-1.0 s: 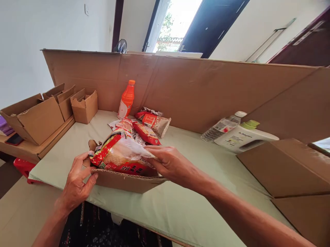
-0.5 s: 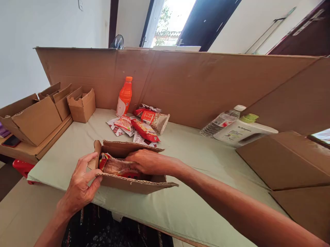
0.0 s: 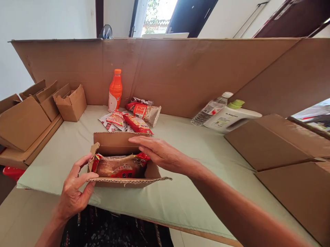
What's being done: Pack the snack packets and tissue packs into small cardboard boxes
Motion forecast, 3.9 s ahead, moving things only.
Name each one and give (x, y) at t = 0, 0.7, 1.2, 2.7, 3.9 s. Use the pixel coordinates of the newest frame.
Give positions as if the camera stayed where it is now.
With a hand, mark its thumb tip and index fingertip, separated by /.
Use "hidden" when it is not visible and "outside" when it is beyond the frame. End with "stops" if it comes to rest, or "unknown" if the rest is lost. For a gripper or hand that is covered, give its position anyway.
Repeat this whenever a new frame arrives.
small taped cardboard box: (124, 165) (124, 164) (126, 165) (124, 163) (170, 179)
left hand: (91, 177)/(100, 178) (97, 165)/(99, 152) (97, 167)/(90, 151) (109, 170)/(116, 160) (144, 170)/(167, 167)
right hand: (141, 146)/(126, 143) (142, 165)/(134, 151) (141, 158)/(134, 149) (136, 181)/(127, 156) (205, 210)/(195, 180)

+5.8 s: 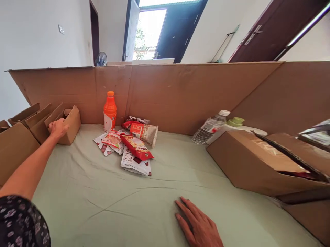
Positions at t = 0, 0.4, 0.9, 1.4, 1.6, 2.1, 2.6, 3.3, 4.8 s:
small cardboard box with torn flaps: (66, 124) (94, 186) (100, 201) (105, 186) (107, 180) (107, 180) (107, 180) (107, 180) (114, 192)
red and beige snack pouch: (144, 132) (144, 132) (144, 132) (151, 132) (179, 136) (155, 225) outside (170, 197) (121, 204)
left hand: (73, 124)/(70, 122) (65, 200)/(66, 202) (53, 221)/(68, 212) unknown
right hand: (179, 214)/(174, 203) (175, 203)/(168, 196) (155, 129)/(156, 127) (156, 131)/(157, 133) (182, 138)/(183, 140) (194, 233)/(165, 218) outside (175, 214)/(182, 229) (153, 160)/(143, 161)

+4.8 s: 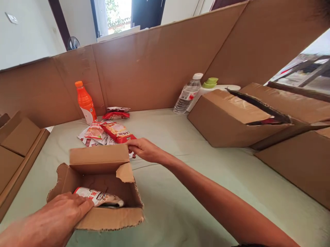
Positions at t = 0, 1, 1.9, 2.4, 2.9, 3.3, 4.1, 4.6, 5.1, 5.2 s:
small cardboard box with torn flaps: (99, 187) hidden (112, 198) (111, 194) (106, 199) (104, 195) (112, 192) (113, 196) (111, 198) (111, 199)
red and beige snack pouch: (99, 198) hidden (103, 208) hidden hidden hidden hidden hidden hidden hidden
white Super Meal pouch: hidden (115, 146) (93, 189) (96, 204) (103, 203) stops
white Super Meal pouch: hidden hidden hidden (113, 156) (129, 146) (130, 151) (101, 182) (103, 188) (110, 189) (110, 189)
right hand: (130, 146)/(121, 149) (121, 142)/(124, 136) (115, 188)/(104, 192) (98, 194)/(92, 197) (133, 140)/(136, 140) (131, 143)/(132, 145) (114, 187)/(103, 191) (108, 190)/(100, 193) (112, 139)/(111, 135) (109, 140)/(109, 134)

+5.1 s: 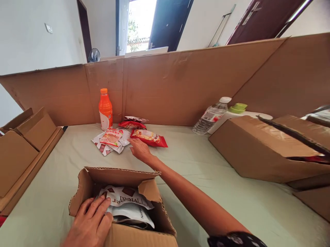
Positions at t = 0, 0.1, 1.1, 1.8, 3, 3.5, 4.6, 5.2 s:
small cardboard box with torn flaps: (124, 209) (124, 209) (128, 225) (124, 224) (124, 207) (124, 209) (176, 209) hidden
white Super Meal pouch: (123, 140) (122, 140) hidden (118, 195) (118, 193) (118, 193) hidden hidden
left hand: (95, 229)/(112, 218) (97, 231)/(112, 218) (104, 246)/(114, 223) (106, 245)/(112, 223) (92, 222)/(92, 207) (94, 199)/(90, 181) (121, 203)/(134, 192) (321, 222)/outside

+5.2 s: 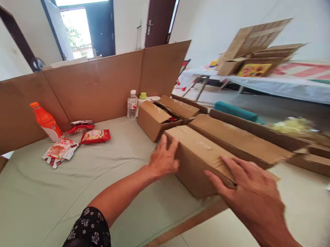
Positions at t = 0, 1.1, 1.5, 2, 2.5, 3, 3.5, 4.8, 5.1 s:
small cardboard box with torn flaps: (200, 159) (166, 157) stops
small open cardboard box: hidden outside (38, 218) (59, 206) (64, 205) (60, 225) (65, 226) (69, 218) (71, 220)
red snack packet with yellow picture: (95, 137) (95, 137) (95, 137) (94, 141) (90, 133) (47, 219) (53, 230) (45, 228) (42, 233)
left hand: (174, 162)/(173, 141) outside (16, 243)/(26, 245) (38, 228)/(49, 224) (45, 221)/(53, 228) outside outside (44, 245)/outside outside
right hand: (205, 168)/(216, 150) (124, 211)/(121, 207) (111, 199)/(107, 198) (96, 147)/(93, 139) (95, 137)/(93, 133) (69, 196)/(67, 207) (70, 223)/(69, 225) (92, 123)/(93, 123) (97, 121)/(95, 121)

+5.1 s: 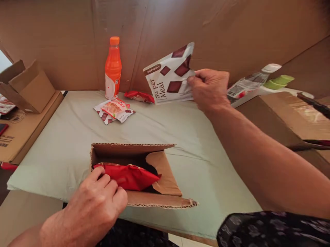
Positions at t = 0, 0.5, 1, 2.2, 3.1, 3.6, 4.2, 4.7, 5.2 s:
small open cardboard box: (139, 175) (138, 174) (137, 180) (138, 187) (137, 180) (140, 192) (137, 186) (140, 190) (136, 185)
white Super Meal pouch: (170, 75) (240, 84) (130, 159) (116, 168) (127, 168) (125, 169) hidden hidden hidden
red snack packet with yellow picture: (128, 176) (139, 215) (147, 239) (135, 197) (131, 164) (118, 230) (112, 238) (111, 239) (107, 236)
red snack packet: (139, 97) (139, 97) (139, 97) (139, 97) (149, 91) (148, 173) (121, 158) (123, 156) (116, 159)
left hand: (116, 191)/(117, 200) (119, 203)/(124, 177) (115, 203)/(126, 196) (116, 223)/(122, 197) (120, 201)/(123, 188) (118, 213)/(123, 191) (118, 210)/(121, 192) (117, 213)/(121, 192) (116, 211)/(120, 195)
right hand: (188, 80)/(180, 81) (253, 102)/(249, 103) (156, 159)/(141, 165) (140, 178)/(134, 185) (151, 98)/(149, 98) (173, 165)/(166, 156) (141, 163)/(142, 164) (128, 163)/(127, 159) (123, 162)/(121, 161)

